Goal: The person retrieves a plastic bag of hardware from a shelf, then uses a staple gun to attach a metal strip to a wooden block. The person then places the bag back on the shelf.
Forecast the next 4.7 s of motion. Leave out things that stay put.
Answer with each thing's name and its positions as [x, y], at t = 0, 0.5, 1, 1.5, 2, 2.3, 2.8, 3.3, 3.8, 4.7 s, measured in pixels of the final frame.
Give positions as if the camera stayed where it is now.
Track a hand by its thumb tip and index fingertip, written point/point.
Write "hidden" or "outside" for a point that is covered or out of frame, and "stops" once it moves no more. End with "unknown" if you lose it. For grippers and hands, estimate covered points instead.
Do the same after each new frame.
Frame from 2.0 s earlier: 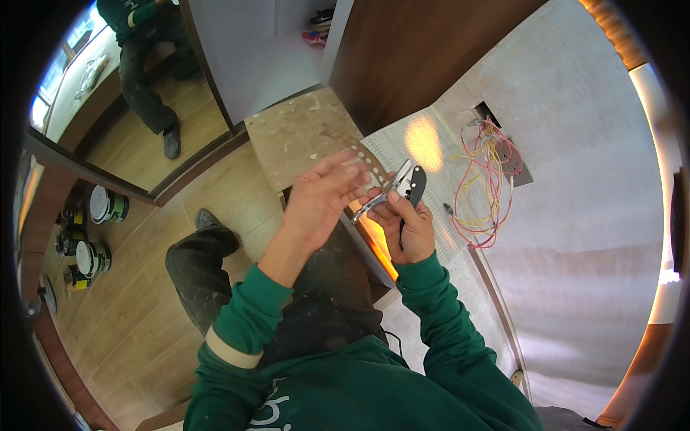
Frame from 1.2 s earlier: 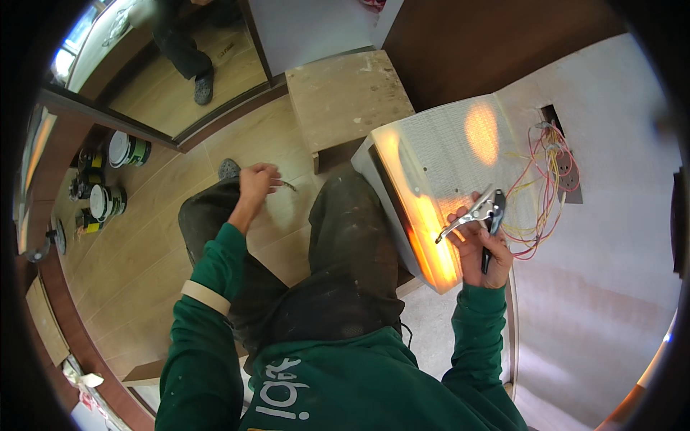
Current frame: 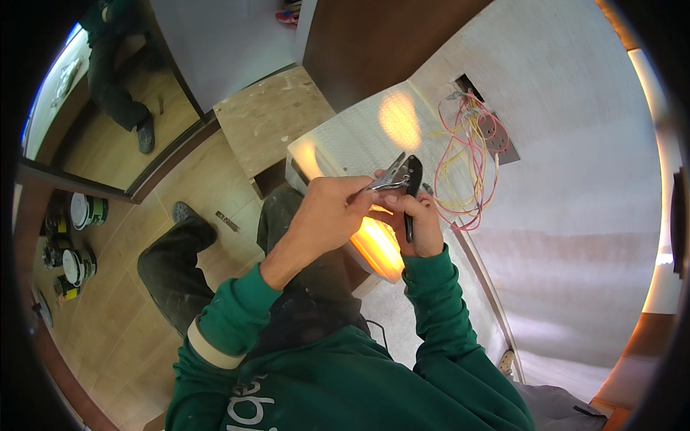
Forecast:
black and chrome hole punch pliers: [403, 180] [410, 186] [399, 190] [399, 184] [434, 194] [427, 188] [441, 180] [446, 194] [443, 197] [451, 217]
left hand: [372, 194]/[376, 181] [374, 197]/[377, 168] [372, 205]/[387, 146] [374, 200]/[383, 144] [367, 126]/[366, 150] [384, 114]/[391, 166] [399, 97]/[406, 150] [340, 174]/[339, 168] [353, 173]/[353, 168] [375, 170]/[375, 170]
right hand: [390, 201]/[379, 181] [375, 221]/[381, 192] [368, 211]/[374, 178] [370, 207]/[377, 176] [447, 201]/[436, 210] [438, 195]/[425, 204] [440, 185]/[426, 197] [438, 212]/[444, 205] [435, 215]/[444, 204] [440, 233]/[443, 229]

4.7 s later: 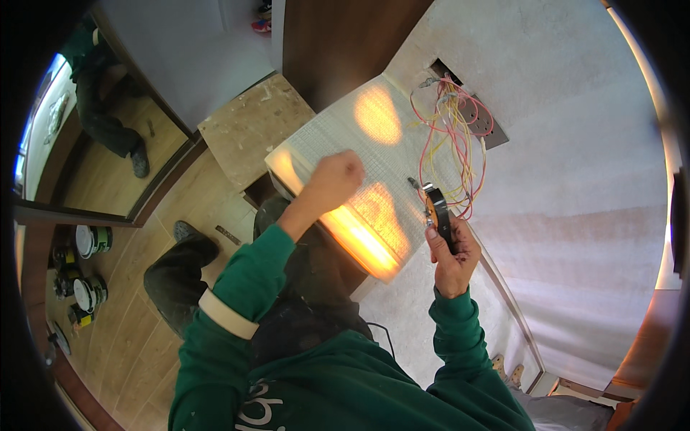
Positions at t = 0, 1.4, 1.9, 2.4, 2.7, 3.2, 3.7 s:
black and chrome hole punch pliers: [438, 211] [188, 258] [157, 335] [148, 293] [185, 228] [241, 154] [264, 153]
left hand: [356, 171]/[357, 171] [180, 273]/[181, 263] [144, 296]/[154, 281] [138, 301]/[148, 275] [137, 302]/[147, 275] [178, 361]/[175, 352] [197, 386]/[194, 380]
right hand: [427, 230]/[431, 225] [207, 239]/[207, 207] [168, 341]/[157, 332] [153, 295]/[154, 285] [189, 220]/[195, 217] [241, 155]/[244, 154] [262, 157]/[263, 155]

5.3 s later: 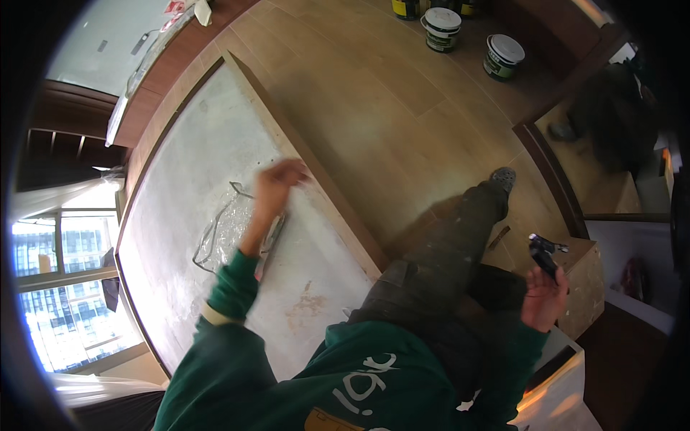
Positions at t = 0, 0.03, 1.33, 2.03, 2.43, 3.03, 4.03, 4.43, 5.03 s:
black and chrome hole punch pliers: [543, 253] [539, 251] [536, 308] [515, 296] [513, 303] [540, 258] [456, 198] [381, 238] [336, 234]
brown perforated strip: [499, 237] [499, 237] [498, 233] [500, 235] [495, 241] [552, 210] [436, 186] [258, 206] [251, 268]
left hand: [288, 165]/[292, 161] [323, 184]/[326, 177] [496, 241]/[495, 236] [491, 227]/[492, 224] [487, 234]/[489, 233] [533, 207]/[537, 215] [424, 177]/[427, 169] [258, 211]/[270, 204] [257, 280]/[261, 267]
right hand: [561, 270]/[553, 263] [556, 270]/[549, 263] [520, 315]/[533, 302] [504, 300]/[507, 291] [504, 305]/[506, 297] [526, 261]/[526, 247] [429, 207]/[428, 189] [359, 248]/[361, 219] [340, 233]/[325, 224]

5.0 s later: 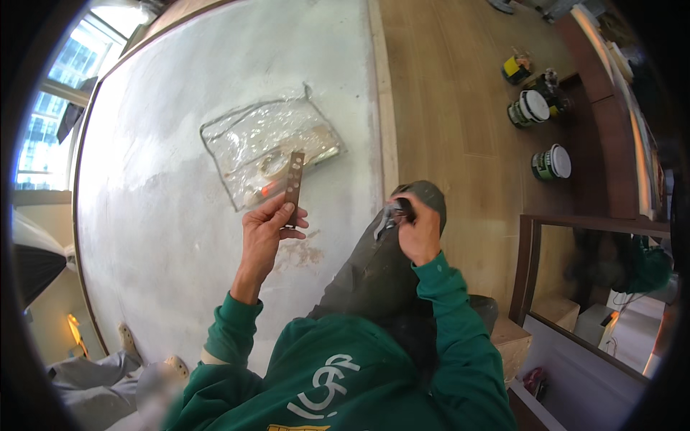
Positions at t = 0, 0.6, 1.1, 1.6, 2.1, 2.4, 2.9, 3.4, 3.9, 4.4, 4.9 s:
black and chrome hole punch pliers: [396, 211] [415, 263] [414, 250] [409, 240] [403, 231] [398, 228] [364, 208] [351, 213] [389, 217] [398, 216] [364, 171]
brown perforated strip: [293, 189] [409, 208] [423, 220] [400, 220] [391, 221] [385, 222] [358, 204] [344, 202] [329, 191] [297, 205] [274, 210]
left hand: [287, 206]/[295, 193] [385, 218]/[391, 217] [397, 224]/[399, 226] [392, 222]/[392, 227] [385, 223]/[384, 229] [380, 220]/[379, 227] [351, 208]/[349, 214] [332, 204]/[333, 209] [316, 196]/[319, 200] [281, 219]/[280, 217] [265, 225]/[262, 226]
right hand: [399, 212]/[393, 196] [408, 289]/[389, 258] [401, 271]/[395, 245] [401, 260]/[390, 243] [391, 246]/[385, 247] [376, 244]/[381, 247] [346, 224]/[351, 232] [335, 227]/[333, 228] [372, 220]/[379, 199] [376, 211]/[380, 192] [352, 173]/[355, 158]

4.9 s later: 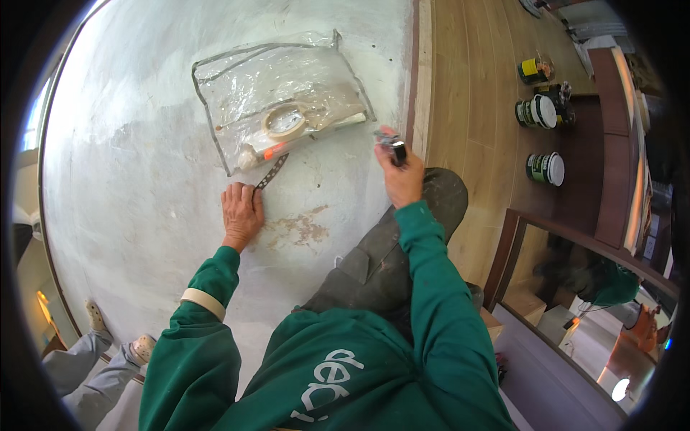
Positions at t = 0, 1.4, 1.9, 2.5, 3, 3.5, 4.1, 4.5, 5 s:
black and chrome hole punch pliers: [392, 148] [500, 285] [507, 305] [502, 293] [492, 281] [459, 254] [452, 239] [447, 235] [443, 225]
brown perforated strip: [271, 175] [453, 206] [482, 233] [525, 260] [546, 267] [495, 215] [457, 193] [448, 185] [435, 178]
left hand: [257, 191]/[253, 191] [439, 197]/[442, 191] [487, 200]/[486, 206] [543, 245]/[537, 218] [544, 270]/[559, 244] [499, 219]/[499, 200] [466, 185]/[459, 170] [455, 177]/[448, 164] [439, 166]/[433, 152]
right hand: [378, 148]/[384, 130] [482, 312]/[481, 274] [483, 322]/[490, 304] [491, 287]/[506, 275] [480, 277]/[495, 258] [444, 274]/[440, 256] [438, 261]/[428, 248] [434, 257]/[425, 247] [419, 250]/[422, 248]

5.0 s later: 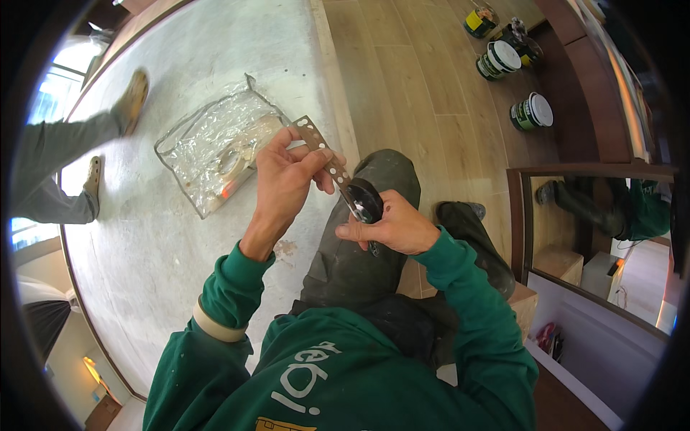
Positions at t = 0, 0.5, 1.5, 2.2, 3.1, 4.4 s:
black and chrome hole punch pliers: [364, 203] [322, 189] [427, 208] [463, 250] [450, 253] [385, 202]
brown perforated strip: [330, 162] [290, 156] [257, 255] [268, 202] hidden hidden
clear plastic bag of supplies: [220, 145] [220, 145] [220, 145] [220, 145] [220, 145] [294, 221]
left hand: [325, 149]/[320, 140] [290, 146]/[284, 142] [264, 241]/[266, 244] [277, 183]/[271, 185] [180, 142]/[215, 144] [288, 308]/[292, 300]
right hand: [341, 233]/[354, 232] [293, 211]/[323, 217] [416, 210]/[402, 207] [455, 248]/[446, 242] [443, 254]/[434, 247] [365, 204]/[359, 208]

